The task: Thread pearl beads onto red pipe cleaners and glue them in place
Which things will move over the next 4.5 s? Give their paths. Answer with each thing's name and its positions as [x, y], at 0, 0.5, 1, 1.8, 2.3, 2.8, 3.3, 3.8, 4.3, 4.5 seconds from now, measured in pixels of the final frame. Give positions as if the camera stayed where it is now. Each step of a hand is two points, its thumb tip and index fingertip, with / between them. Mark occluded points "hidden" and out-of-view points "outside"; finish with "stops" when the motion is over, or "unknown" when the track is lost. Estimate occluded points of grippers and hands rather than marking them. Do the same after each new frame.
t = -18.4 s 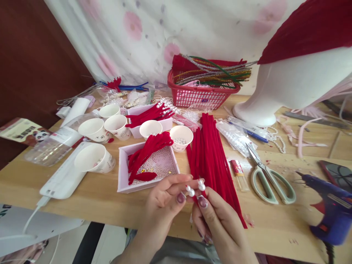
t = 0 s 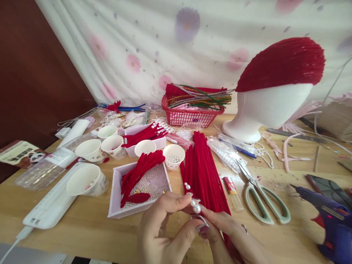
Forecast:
red pipe cleaner with pearl-beaded ends: [195, 208] [196, 211] [192, 209] [191, 205] [203, 218] [199, 217] [201, 220] [202, 216] [199, 217] [198, 215]
left hand: [202, 218]/[191, 200] [199, 217]/[191, 205] [189, 207]/[188, 202] [189, 208]/[188, 199] [194, 214]/[203, 203] [205, 209]/[201, 210] [205, 208]/[206, 215] [212, 214]/[207, 211] [213, 217]/[200, 216] [213, 215]/[199, 213]

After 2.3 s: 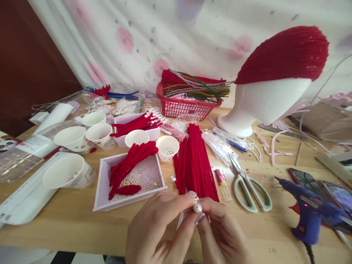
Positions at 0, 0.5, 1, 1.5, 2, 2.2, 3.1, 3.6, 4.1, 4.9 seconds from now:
red pipe cleaner with pearl-beaded ends: [196, 211] [193, 210] [194, 213] [195, 209] [192, 210] [191, 208] [209, 229] outside outside outside
left hand: [187, 207]/[198, 197] [200, 204]/[195, 204] [200, 203]/[200, 209] [207, 209]/[200, 204] [208, 211]/[193, 209] [208, 210]/[192, 207] [213, 227]/[205, 227] outside/[206, 242] outside outside
right hand: [196, 208]/[192, 208] [189, 219]/[191, 227] [191, 223]/[194, 231] [191, 217]/[194, 223] [188, 220]/[191, 226] [189, 219]/[190, 224] [231, 216]/[218, 211] [238, 261]/[219, 240] outside outside

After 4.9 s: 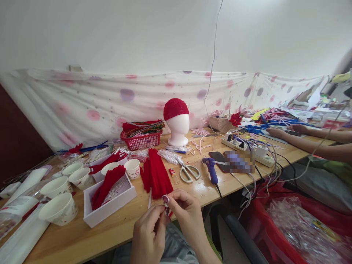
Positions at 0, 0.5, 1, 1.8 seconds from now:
red pipe cleaner with pearl-beaded ends: [167, 207] [165, 207] [165, 204] [149, 197]
left hand: [164, 211]/[171, 217] [163, 209]/[171, 215] [161, 207]/[169, 200] [148, 192]/[152, 190]
right hand: [164, 197]/[163, 203] [162, 198]/[163, 203] [164, 196]/[165, 197] [182, 178]/[181, 185]

